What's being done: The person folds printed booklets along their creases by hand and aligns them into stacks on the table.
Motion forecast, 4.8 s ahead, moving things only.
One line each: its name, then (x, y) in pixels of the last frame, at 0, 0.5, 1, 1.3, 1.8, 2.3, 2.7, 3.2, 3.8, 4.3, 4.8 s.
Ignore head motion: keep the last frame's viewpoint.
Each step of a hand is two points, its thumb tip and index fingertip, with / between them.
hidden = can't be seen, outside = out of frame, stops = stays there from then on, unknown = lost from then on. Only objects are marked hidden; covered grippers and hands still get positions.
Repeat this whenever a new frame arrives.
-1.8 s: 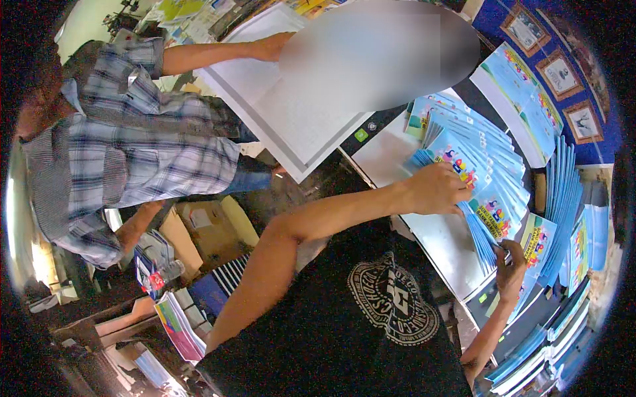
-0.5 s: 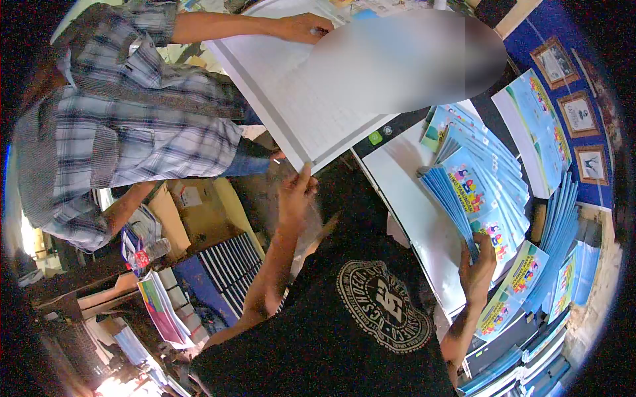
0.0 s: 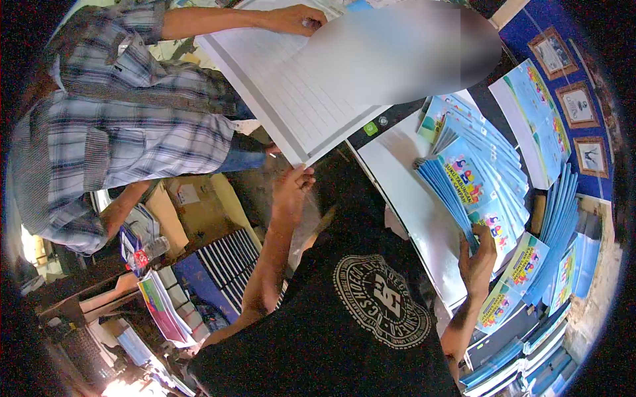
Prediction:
bunch of folded blue booklets: (452, 203) (453, 203) (451, 205) (451, 204) (444, 206) (453, 220) (461, 224) (458, 228) (461, 237) (459, 233) (460, 230)
left hand: (299, 168)/(301, 163) (297, 170)/(299, 164) (295, 167)/(300, 162) (295, 169)/(299, 163) (417, 236)/(424, 221) (450, 228)/(454, 222) (461, 229)/(464, 222) (454, 230)/(456, 223) (455, 229)/(461, 223) (458, 231)/(463, 222) (459, 233)/(465, 224)
right hand: (467, 237)/(475, 230) (466, 236)/(475, 231) (466, 238)/(475, 231) (464, 242)/(472, 231) (462, 245)/(468, 235) (470, 262)/(476, 250) (478, 267)/(491, 257) (481, 272)/(491, 263) (495, 285)/(500, 279) (493, 286)/(496, 282) (466, 269)/(483, 256)

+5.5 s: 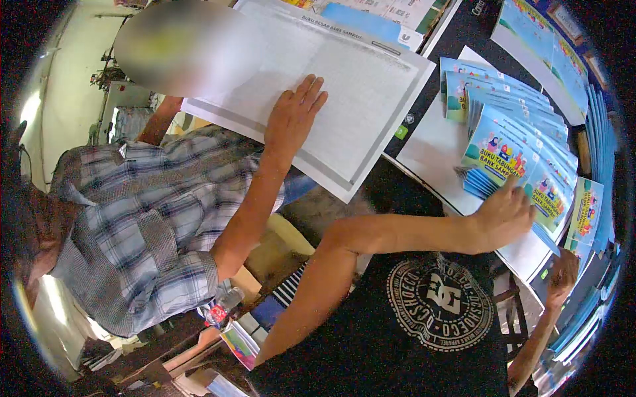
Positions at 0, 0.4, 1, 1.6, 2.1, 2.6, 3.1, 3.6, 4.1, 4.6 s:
left hand: (520, 220)/(520, 209) (479, 199)/(481, 191) (498, 208)/(492, 184) (501, 197)/(491, 176) (493, 193)/(486, 176) stops
right hand: (559, 259)/(560, 253) (557, 255)/(559, 248) (552, 247)/(558, 238) (554, 240)/(557, 229) (548, 233)/(548, 226) (546, 233)/(548, 231) stops

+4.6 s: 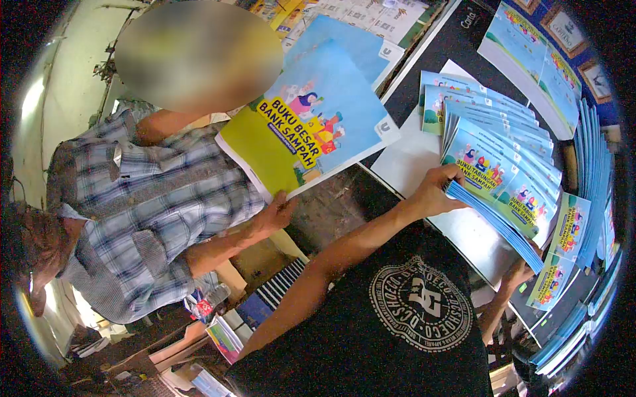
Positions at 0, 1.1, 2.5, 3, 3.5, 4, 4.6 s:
bunch of folded blue booklets: (499, 221) (499, 220) (491, 215) (488, 223) (485, 219) (493, 222) (477, 222)
left hand: (468, 204)/(459, 188) (468, 207)/(461, 188) (471, 212)/(462, 189) (459, 216)/(478, 198) (453, 208)/(457, 206) (444, 198)/(450, 196) (417, 204)/(428, 195)
right hand: (525, 246)/(527, 246) (525, 247)/(526, 244) (502, 247)/(523, 209) (478, 227)/(488, 210) (502, 239)/(500, 224) (533, 275)/(537, 262) (525, 271)/(529, 254)

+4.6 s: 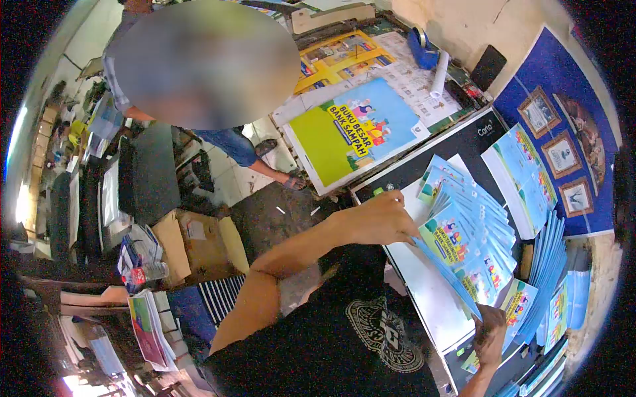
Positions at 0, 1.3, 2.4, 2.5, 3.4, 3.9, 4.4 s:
bunch of folded blue booklets: (445, 271) (392, 244) (404, 206) (450, 246) (426, 237) (422, 238) (433, 232)
left hand: (406, 243)/(416, 239) (395, 263)/(396, 251) (398, 243)/(395, 226) (412, 248)/(420, 232) (406, 246)/(405, 238) (407, 245)/(407, 239) (411, 243)/(411, 235)
right hand: (474, 321)/(479, 308) (428, 309)/(438, 270) (462, 278)/(485, 258) (468, 269)/(477, 259) (462, 283)/(484, 261) (467, 285)/(487, 264) (481, 283)/(489, 275)

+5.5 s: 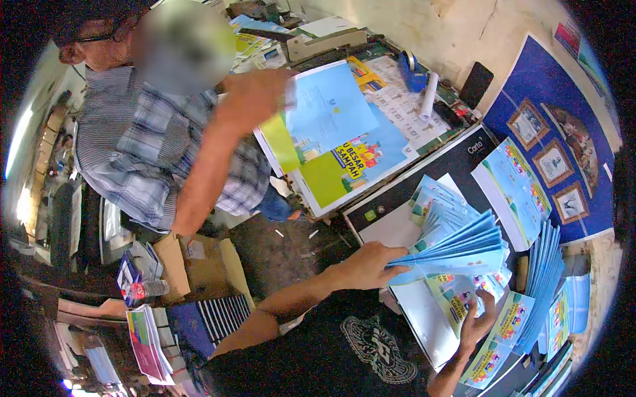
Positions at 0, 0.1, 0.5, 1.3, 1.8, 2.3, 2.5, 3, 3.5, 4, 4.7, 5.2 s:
bunch of folded blue booklets: (427, 262) (431, 265) (432, 251) (439, 263) (433, 240) (425, 230) (423, 226) (402, 215) (389, 221) (393, 223) (402, 228) (400, 228)
blue and green illustrated booklet: (459, 296) (459, 296) (459, 296) (459, 296) (459, 296) (459, 296) (459, 296) (459, 296) (459, 296) (459, 296) (453, 277) (466, 272)
left hand: (406, 269)/(403, 263) (410, 273)/(408, 265) (410, 263)/(410, 253) (425, 283)/(427, 268) (419, 258)/(419, 245) (413, 246)/(412, 235) (411, 245)/(409, 234) (394, 230)/(391, 221) (380, 235)/(378, 223) (390, 238)/(385, 223) (396, 239)/(395, 229) (394, 240)/(392, 232)
right hand: (476, 297)/(479, 294) (468, 298)/(471, 294) (465, 299)/(468, 296) (437, 292)/(444, 278) (406, 303)/(406, 302) (409, 298)/(408, 293) (408, 298)/(406, 292) (419, 305)/(422, 300) (464, 307)/(484, 296) (461, 306)/(480, 296) (470, 304)/(472, 306) (473, 307)/(473, 309)

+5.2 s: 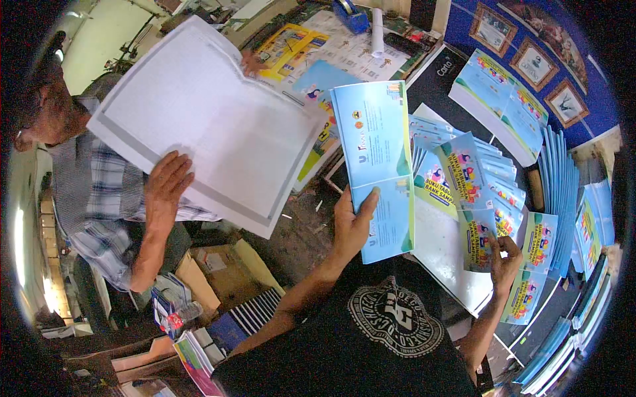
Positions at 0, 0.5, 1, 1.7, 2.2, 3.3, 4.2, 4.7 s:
bunch of folded blue booklets: (379, 177) (379, 175) (373, 173) (402, 182) (409, 191) (442, 221) (432, 217) (433, 218)
blue and green illustrated booklet: (472, 203) (470, 201) (455, 208) (458, 215) (475, 199) (468, 210) stops
left hand: (375, 192)/(371, 183) (375, 192)/(371, 183) (371, 189)/(367, 180) (392, 204)/(386, 197) (399, 214)/(390, 209) (428, 224)/(431, 221) (438, 223)/(445, 215) (439, 222)/(445, 215)
right hand: (493, 240)/(493, 242) (491, 239)/(495, 243) (486, 225)/(499, 204) (431, 259)/(431, 249) (442, 238)/(449, 217) (536, 261)/(537, 250) (444, 244)/(458, 219) (447, 242)/(459, 219)

